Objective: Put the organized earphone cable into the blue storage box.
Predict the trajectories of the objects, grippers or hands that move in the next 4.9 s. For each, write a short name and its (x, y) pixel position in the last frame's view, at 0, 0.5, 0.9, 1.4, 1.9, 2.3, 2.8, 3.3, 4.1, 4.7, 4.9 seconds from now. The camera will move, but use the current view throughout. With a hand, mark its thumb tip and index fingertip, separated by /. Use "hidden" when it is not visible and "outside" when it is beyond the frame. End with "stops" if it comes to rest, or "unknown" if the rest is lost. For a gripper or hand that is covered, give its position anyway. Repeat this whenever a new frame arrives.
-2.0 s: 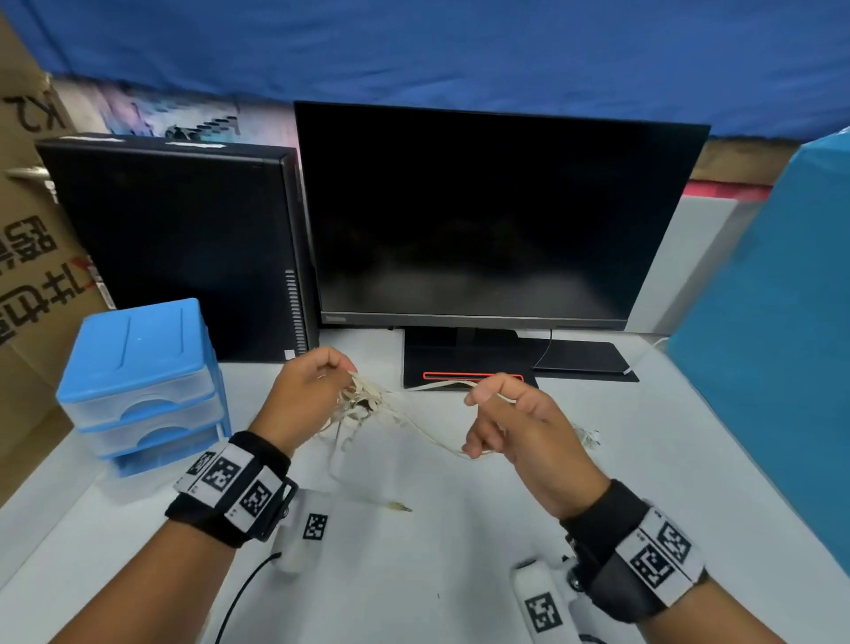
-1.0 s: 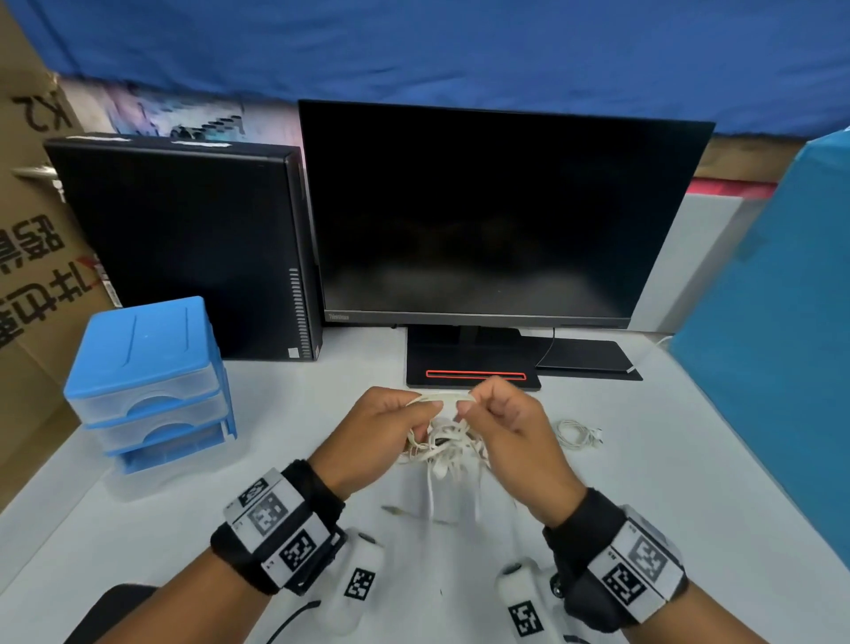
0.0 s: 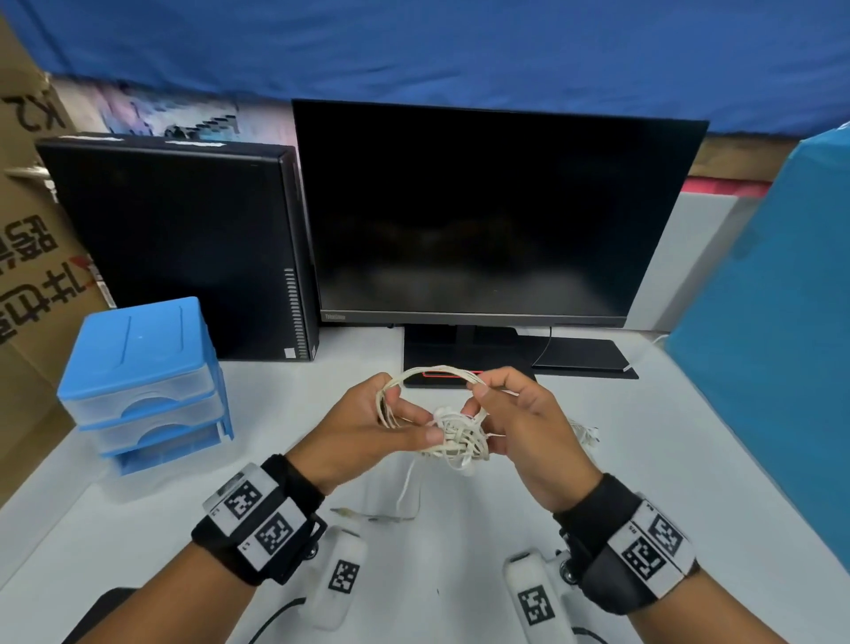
tangled white earphone cables: (452, 432) (425, 427) (402, 414) (420, 420) (420, 436) (439, 451) (435, 450) (446, 447) (442, 459) (421, 417) (418, 412)
left hand: (440, 434)/(401, 410) (420, 397)/(400, 404) (387, 370)/(371, 382) (433, 440)/(412, 407) (420, 421)/(413, 409) (442, 433)/(424, 426) (395, 405)/(409, 419) (401, 391)/(404, 391) (425, 400)/(452, 422) (416, 413)/(417, 383) (405, 414)/(415, 383)
right hand: (477, 387)/(471, 393) (431, 440)/(440, 425) (458, 410)/(457, 422) (446, 444)/(423, 423) (436, 434)/(429, 423) (443, 424)/(437, 427) (453, 429)/(443, 435) (474, 394)/(469, 401) (474, 389)/(468, 403) (463, 429)/(453, 428) (450, 432)/(444, 416)

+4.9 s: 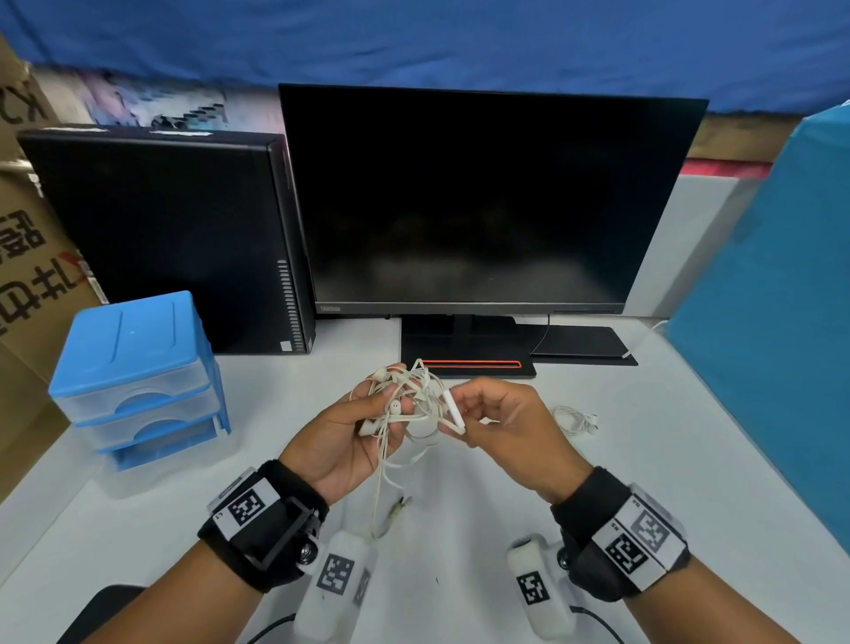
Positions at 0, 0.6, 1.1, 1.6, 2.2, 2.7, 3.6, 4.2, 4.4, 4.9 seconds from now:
tangled white earphone cables: (413, 402) (413, 425) (408, 434) (430, 457) (443, 416) (427, 436) (414, 473) (388, 487) (394, 536) (422, 465)
left hand: (399, 404)/(410, 374) (417, 411)/(428, 392) (405, 417)/(420, 408) (388, 378)/(366, 393) (432, 451)/(425, 451) (404, 486)/(395, 479) (399, 414)/(394, 392) (408, 363)/(431, 409) (415, 363)/(441, 393) (440, 421)/(441, 449)
right hand: (446, 422)/(440, 406) (448, 406)/(440, 417) (451, 409)/(443, 417) (448, 403)/(445, 415) (476, 372)/(476, 375) (492, 363)/(496, 362) (478, 364)/(468, 359) (455, 394)/(463, 412) (395, 477)/(402, 488) (437, 405)/(431, 417)

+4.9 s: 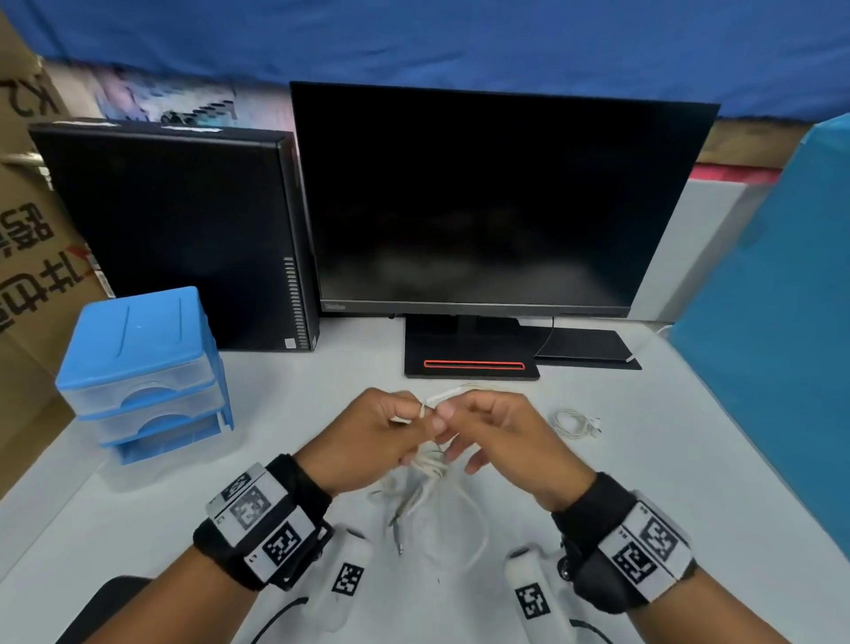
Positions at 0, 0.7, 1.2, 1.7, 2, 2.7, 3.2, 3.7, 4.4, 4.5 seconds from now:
tangled white earphone cables: (426, 465) (417, 461) (429, 437) (434, 439) (444, 448) (445, 453) (445, 439) (437, 409) (432, 444) (431, 445)
left hand: (445, 422)/(446, 449) (401, 363)/(409, 365) (428, 404)/(428, 414) (439, 411)/(424, 408) (457, 465)/(455, 413) (444, 439)/(457, 417) (434, 403)/(421, 408) (418, 382)/(400, 389) (438, 416)/(438, 420) (442, 424)/(442, 420)
right hand: (443, 405)/(436, 417) (429, 431)/(429, 446) (448, 412)/(455, 431) (446, 404)/(444, 419) (455, 395)/(453, 408) (460, 393)/(458, 404) (439, 409)/(446, 408) (450, 413)/(452, 400) (446, 409)/(431, 404) (444, 415)/(435, 411)

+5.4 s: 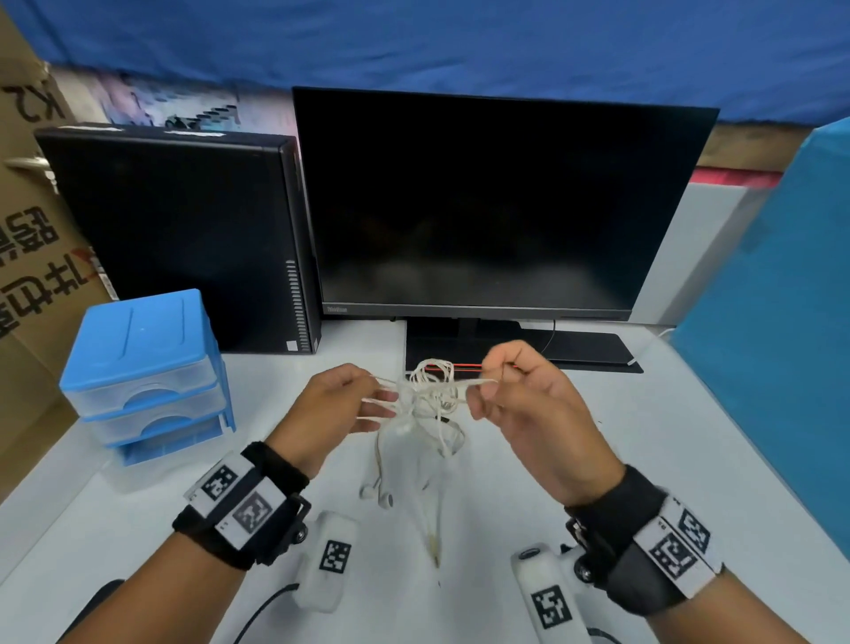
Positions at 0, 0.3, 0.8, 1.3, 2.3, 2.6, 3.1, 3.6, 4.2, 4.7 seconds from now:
tangled white earphone cables: (430, 397) (439, 396) (441, 421) (427, 427) (438, 437) (444, 447) (413, 445) (363, 409) (374, 477) (366, 454)
left hand: (374, 384)/(381, 398) (382, 366)/(389, 373) (421, 413)/(431, 379) (414, 406)/(423, 381) (430, 411)/(428, 410) (428, 405)/(435, 420) (400, 401)/(395, 423) (326, 397)/(345, 394) (361, 438)/(354, 449) (344, 409)/(345, 420)
right hand: (486, 388)/(490, 376) (482, 365)/(496, 417) (475, 382)/(455, 398) (494, 380)/(484, 397) (473, 387)/(496, 390) (463, 388)/(469, 350) (474, 387)/(484, 403) (523, 348)/(554, 366) (474, 389)/(466, 414) (525, 343)/(519, 358)

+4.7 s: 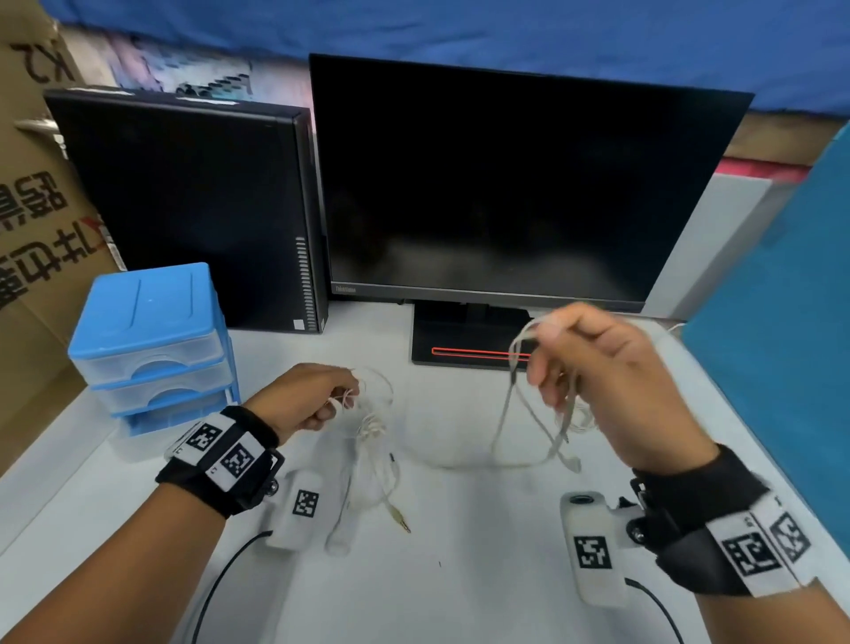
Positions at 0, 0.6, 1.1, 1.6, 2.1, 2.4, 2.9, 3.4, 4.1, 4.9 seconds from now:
tangled white earphone cables: (373, 433) (376, 365) (409, 337) (361, 290) (352, 292) (357, 313) (367, 311) (360, 319) (376, 332) (394, 351)
left hand: (351, 388)/(352, 399) (347, 320)/(345, 332) (374, 291)/(363, 241) (342, 269)/(349, 259) (328, 262)/(335, 249) (331, 266)/(340, 254) (335, 268)/(345, 242) (330, 268)/(341, 246) (349, 284)/(381, 274) (360, 290)/(371, 318)
right hand: (542, 328)/(535, 343) (400, 422)/(400, 413) (386, 263)/(414, 298) (456, 219)/(452, 264) (402, 317)/(415, 332) (396, 321)/(398, 305) (404, 350)/(386, 348) (394, 347)/(389, 357) (401, 322)/(404, 297) (412, 345)/(415, 350)

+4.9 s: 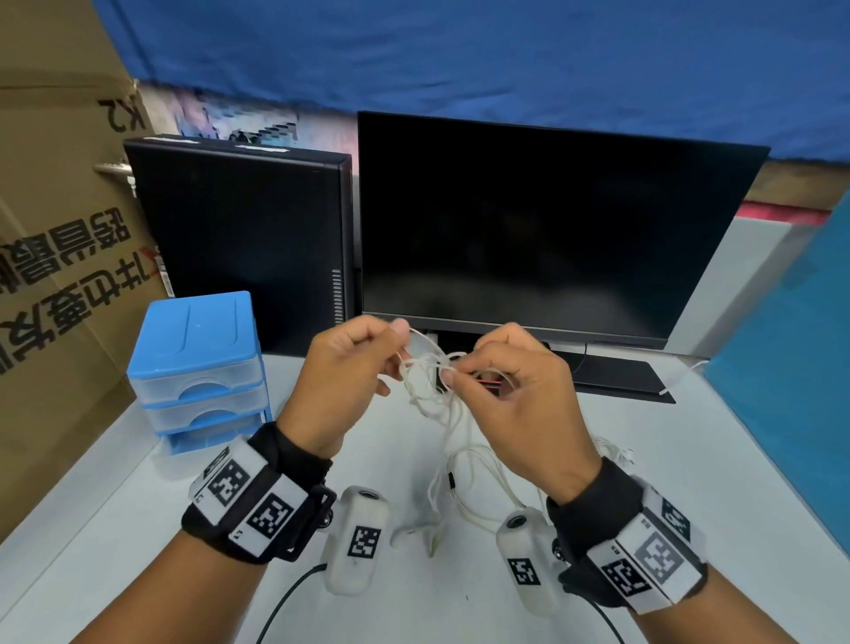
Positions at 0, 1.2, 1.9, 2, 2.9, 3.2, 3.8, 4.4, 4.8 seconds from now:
tangled white earphone cables: (433, 382) (423, 421) (411, 409) (394, 418) (372, 394) (323, 349) (360, 348) (340, 360) (355, 354)
left hand: (402, 324)/(411, 350) (419, 344)/(425, 343) (426, 375)/(428, 352) (416, 370)/(418, 349) (340, 287)/(368, 289) (295, 218)/(328, 226) (399, 282)/(403, 297) (375, 377)/(373, 342) (381, 369)/(390, 304)
right hand: (449, 377)/(453, 381) (429, 396)/(426, 342) (475, 341)/(452, 366) (441, 392)/(423, 405) (526, 328)/(463, 349) (496, 389)/(486, 419) (518, 186)/(506, 212) (469, 361)/(464, 380) (420, 373)/(421, 388)

